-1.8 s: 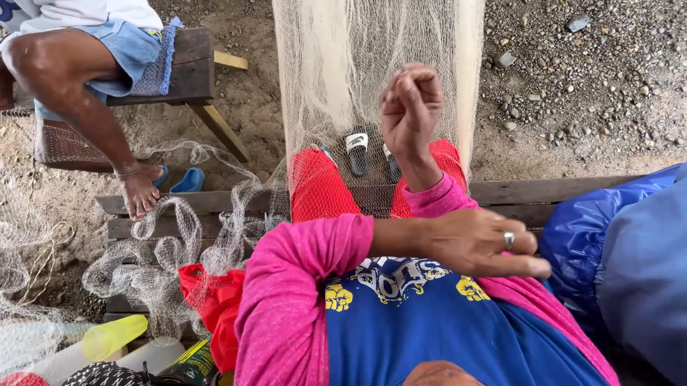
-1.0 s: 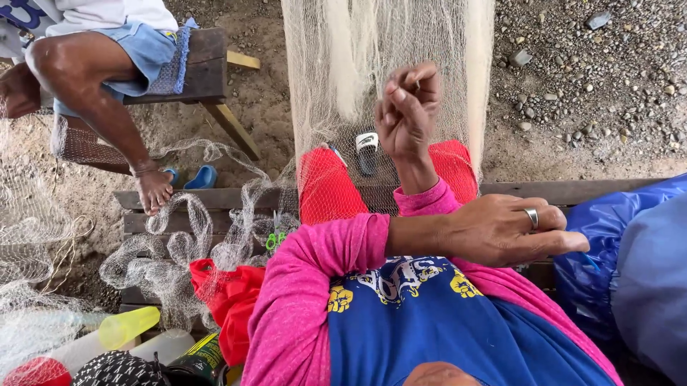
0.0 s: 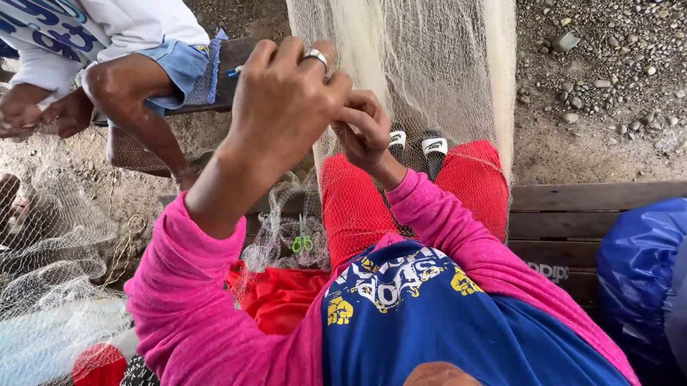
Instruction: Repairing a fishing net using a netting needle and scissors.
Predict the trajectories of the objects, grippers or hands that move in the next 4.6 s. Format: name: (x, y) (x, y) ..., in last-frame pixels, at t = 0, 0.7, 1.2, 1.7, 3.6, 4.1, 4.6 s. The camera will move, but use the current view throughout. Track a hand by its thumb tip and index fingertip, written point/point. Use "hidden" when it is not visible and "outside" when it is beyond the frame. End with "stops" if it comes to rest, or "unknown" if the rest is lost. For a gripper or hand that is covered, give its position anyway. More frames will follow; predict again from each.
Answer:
blue netting needle: (236, 72) (486, 176) (487, 186) (476, 196) hidden (405, 103) (320, 42)
white fishing net: (408, 86) (400, 76) (403, 80) (399, 79) (398, 109) (395, 37) (397, 80)
left hand: (324, 78)/(325, 80) (553, 223)/(552, 231) (553, 223)/(552, 230) (540, 238)/(538, 246) outside/(438, 29) (389, 109)/(414, 99) (291, 43)/(302, 20)
right hand: (335, 113)/(335, 113) (371, 100)/(366, 100) (408, 100)/(404, 100) (408, 99)/(406, 104) (395, 91)/(405, 103) (428, 72)/(416, 78) (412, 85)/(422, 91)

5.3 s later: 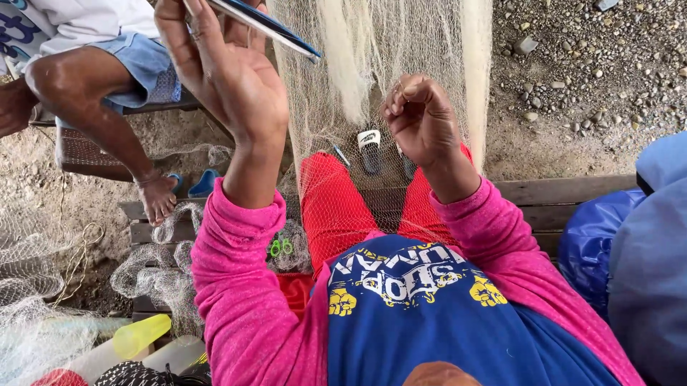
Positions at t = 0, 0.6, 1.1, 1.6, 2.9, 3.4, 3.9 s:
blue netting needle: (266, 26) (307, 97) (392, 197) hidden (287, 58) (273, 59) (316, 83)
white fishing net: (381, 91) (383, 71) (383, 85) (382, 87) (398, 76) (402, 75) (405, 75)
left hand: (198, 8)/outside (382, 104)/(389, 103) (448, 261)/(443, 255) (428, 254)/(437, 258) (354, 69)/(355, 84) (349, 68)/(348, 88) (355, 81)/(364, 96)
right hand: (404, 93)/(414, 101) (408, 96)/(412, 102) (401, 106)/(404, 112) (397, 109)/(403, 116) (384, 97)/(380, 111) (382, 100)/(380, 116) (380, 103)/(378, 119)

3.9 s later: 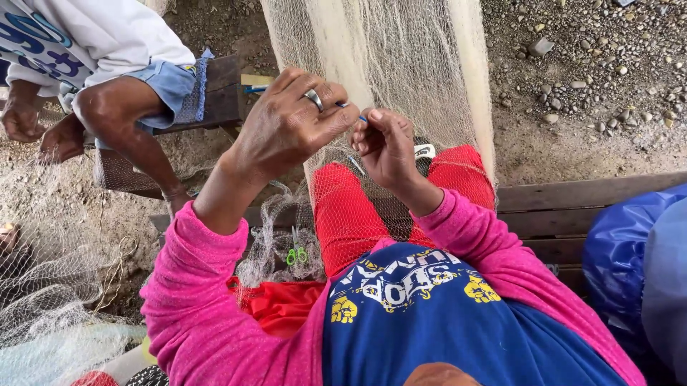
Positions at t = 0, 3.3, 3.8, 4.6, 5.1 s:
blue netting needle: (301, 99) hidden hidden (285, 190) (279, 192)
white fishing net: (392, 86) (378, 45) (368, 73) (371, 80) (362, 74)
left hand: (337, 95)/(347, 108) (290, 218)/(266, 250) (353, 181)/(367, 164) (308, 171)/(316, 161) (298, 173)/(305, 163)
right hand: (370, 114)/(370, 128) (355, 117)/(349, 109) (358, 117)/(351, 116) (359, 98)/(358, 98) (337, 96)/(336, 99)

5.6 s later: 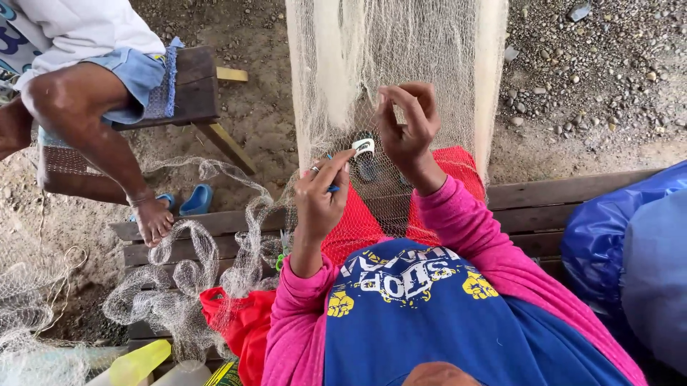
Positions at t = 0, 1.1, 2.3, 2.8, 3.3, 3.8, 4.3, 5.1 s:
blue netting needle: (333, 189) (373, 195) (419, 186) (419, 182) (396, 214) (289, 135) (361, 107) (288, 37)
white fishing net: (395, 80) (397, 95) (408, 81) (413, 76) (401, 92) (405, 99) (409, 98) (415, 99)
left hand: (344, 168)/(353, 154) (380, 171)/(388, 157) (414, 158)/(420, 135) (418, 155)/(419, 129) (394, 190)/(404, 172) (301, 126)/(291, 89) (332, 107)/(380, 72) (337, 63)/(334, 83)
right hand: (388, 97)/(378, 89) (385, 118)/(387, 114) (395, 91)/(397, 90) (382, 80)/(381, 77) (358, 131)/(362, 120) (349, 114)/(335, 110) (348, 118)/(353, 109) (335, 123)/(333, 110)

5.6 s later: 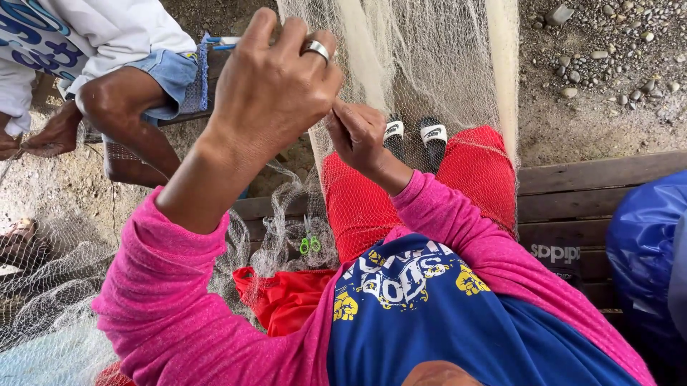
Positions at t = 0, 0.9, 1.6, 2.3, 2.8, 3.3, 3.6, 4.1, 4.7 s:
blue netting needle: (228, 43) (364, 76) (431, 135) (454, 174) (460, 191) (442, 185) (437, 197) (432, 205) (376, 100)
white fishing net: (411, 88) (426, 81) (391, 61) (403, 71) (391, 73) (393, 72) (386, 77) (386, 82) (391, 70)
left hand: (316, 52)/(313, 74) (401, 112)/(390, 116) (494, 164)/(495, 168) (495, 213)/(504, 221) (501, 241)/(506, 250) (499, 225)/(492, 229) (489, 236)/(486, 236) (484, 241)/(489, 240) (354, 108)/(371, 94)
right hand: (331, 114)/(332, 99) (351, 100)/(341, 120) (405, 61)/(404, 56) (399, 101)/(405, 101) (381, 118)/(388, 118) (406, 102)/(387, 104) (408, 100)/(403, 99) (413, 90)/(415, 95) (411, 95)/(420, 101)

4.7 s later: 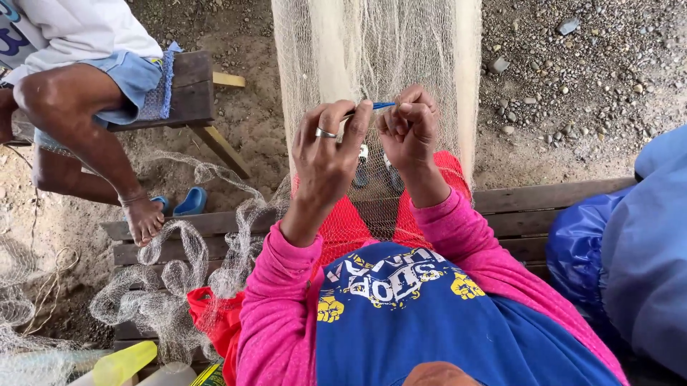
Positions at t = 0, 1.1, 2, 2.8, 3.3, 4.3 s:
blue netting needle: (372, 106) (374, 109) (443, 26) (307, 95) (301, 114) (356, 191)
white fishing net: (381, 84) (384, 80) (428, 91) (381, 72) (383, 76) (377, 80)
left hand: (349, 112)/(369, 100) (358, 114)/(371, 107) (432, 37)/(435, 17) (368, 105)/(379, 98) (368, 113)/(370, 110) (403, 239)/(398, 243)
right hand: (398, 107)/(405, 114) (382, 112)/(382, 116) (376, 99)/(387, 117) (380, 103)/(385, 109) (383, 101)/(383, 109) (374, 106)/(379, 115)

